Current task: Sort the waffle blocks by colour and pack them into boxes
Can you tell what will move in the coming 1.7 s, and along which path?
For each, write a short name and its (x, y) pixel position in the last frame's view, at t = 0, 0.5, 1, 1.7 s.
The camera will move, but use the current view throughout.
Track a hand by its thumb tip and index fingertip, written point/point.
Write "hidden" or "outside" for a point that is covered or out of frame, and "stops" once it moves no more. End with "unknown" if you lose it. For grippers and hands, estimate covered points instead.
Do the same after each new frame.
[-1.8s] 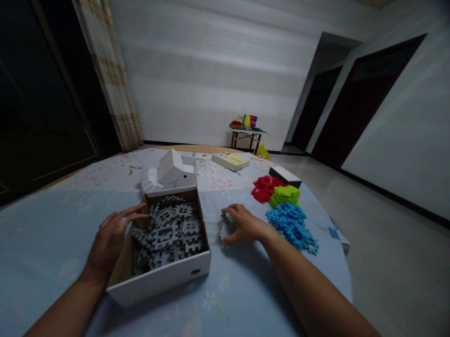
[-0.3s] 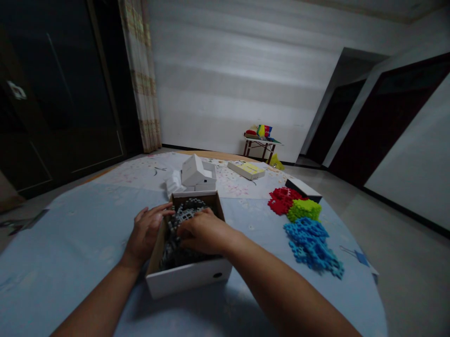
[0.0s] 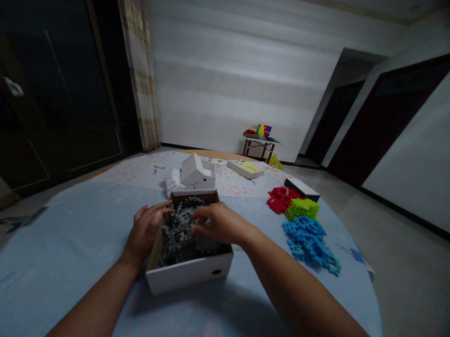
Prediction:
right hand: (193, 231)/(190, 222) (199, 257)/(204, 236) (203, 225)/(213, 234) (189, 232)/(194, 232)

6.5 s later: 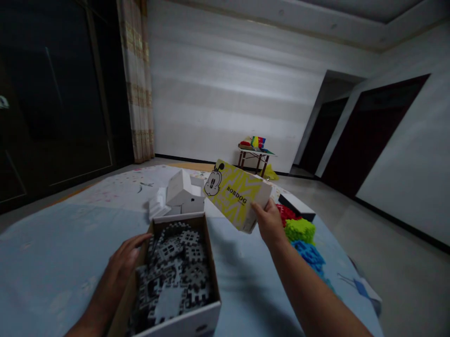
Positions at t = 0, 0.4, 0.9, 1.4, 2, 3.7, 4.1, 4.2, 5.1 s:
yellow and white shoebox: (174, 281) (174, 281) (174, 285) (186, 276) outside outside outside outside outside
yellow BOBDOG lid: (236, 195) (235, 222) (237, 227) (262, 200) (238, 202) (197, 243) (197, 270) stops
right hand: (252, 202)/(256, 196) (265, 223)/(255, 221) (255, 217)/(249, 219) (280, 210)/(275, 207) (262, 220)/(256, 210) (247, 245)/(240, 230) (249, 265)/(241, 242) (248, 260)/(241, 245) (243, 257)/(236, 238)

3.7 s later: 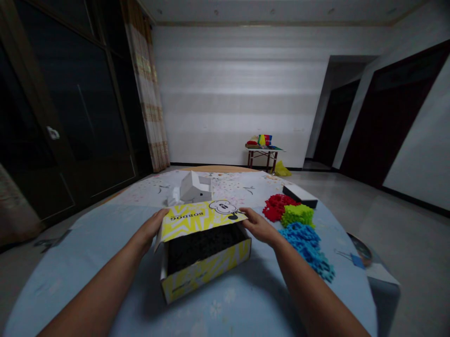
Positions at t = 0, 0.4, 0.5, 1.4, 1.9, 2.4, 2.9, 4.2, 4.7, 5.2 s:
yellow and white shoebox: (204, 262) (204, 262) (204, 262) (205, 269) (207, 265) (206, 258) (204, 264) (239, 200) stops
yellow BOBDOG lid: (200, 218) (201, 236) (201, 238) (202, 239) (202, 236) (200, 233) (203, 238) (239, 186) stops
right hand: (241, 221)/(236, 211) (242, 236)/(238, 221) (242, 231)/(238, 223) (238, 230)/(234, 219) (237, 220)/(232, 214) (237, 209)/(233, 217) (241, 221)/(249, 213) (250, 191)/(251, 192) (252, 194)/(259, 192) (235, 228)/(233, 213)

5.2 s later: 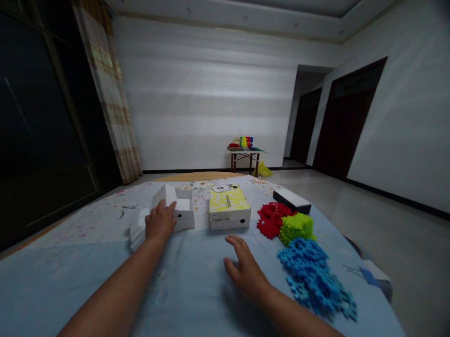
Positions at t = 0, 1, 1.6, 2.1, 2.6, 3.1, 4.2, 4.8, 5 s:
white box with brown interior: (165, 199) (200, 286) stops
white box with black dot: (183, 208) (183, 208) (182, 209) (173, 200) (159, 201) (175, 201) (139, 223) (104, 240) (84, 261)
left hand: (174, 216)/(175, 202) (167, 282)/(177, 265) (177, 221)/(182, 207) (158, 220)/(162, 216) (150, 219)/(153, 214) (165, 217)/(167, 211) (122, 250)/(121, 243) (94, 272)/(92, 264) (79, 283)/(77, 277)
right hand: (230, 262)/(225, 241) (236, 251)/(234, 236) (238, 262)/(235, 253) (239, 260)/(236, 251) (238, 262)/(235, 252) (239, 262)/(235, 254) stops

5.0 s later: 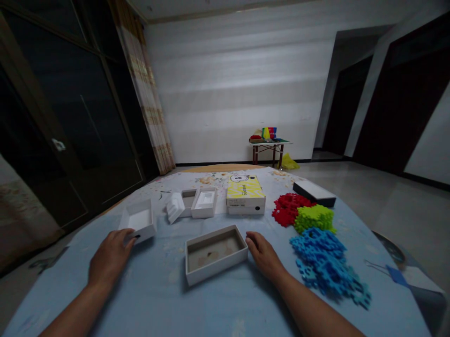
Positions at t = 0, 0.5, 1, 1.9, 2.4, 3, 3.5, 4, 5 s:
white moulded plastic insert: (175, 207) (175, 207) (173, 202) (185, 194) (184, 198) (185, 194) (186, 196) (216, 240) (214, 243)
left hand: (137, 237)/(135, 233) (179, 221)/(179, 216) (176, 221)/(177, 215) (184, 216)/(185, 204) (186, 217)/(188, 210) (195, 200)/(175, 199) (184, 208)/(166, 197) (196, 258)/(197, 227) (195, 267)/(202, 231)

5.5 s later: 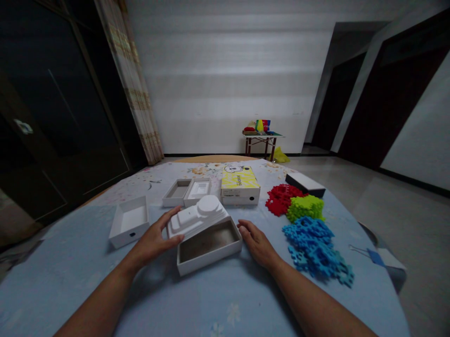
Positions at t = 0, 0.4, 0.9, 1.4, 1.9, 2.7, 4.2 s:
white box with brown interior: (210, 248) (210, 248) (212, 249) (221, 257) (235, 261) (233, 266) (226, 264)
white moulded plastic insert: (197, 217) (180, 218) (180, 230) (173, 233) stops
left hand: (182, 235)/(179, 208) (171, 234)/(166, 214) (173, 229)/(172, 216) (199, 243)/(204, 241) (208, 236)/(209, 238) (207, 240)/(206, 244) (203, 241)/(205, 253)
right hand: (242, 229)/(237, 222) (241, 230)/(236, 223) (242, 235)/(235, 226) (251, 235)/(243, 223) (261, 240)/(252, 226) (262, 233)/(257, 226) (310, 249)/(311, 235)

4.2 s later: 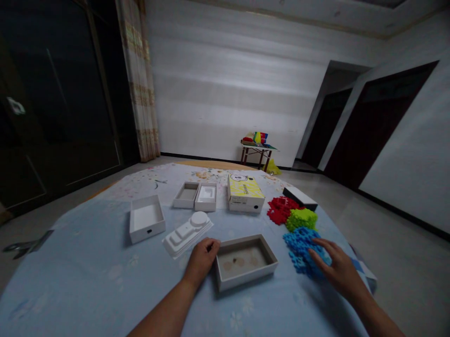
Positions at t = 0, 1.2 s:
white box with brown interior: (245, 260) (226, 228)
left hand: (220, 240)/(221, 251) (164, 220)/(163, 215)
right hand: (310, 253)/(310, 242) (260, 258)/(254, 243)

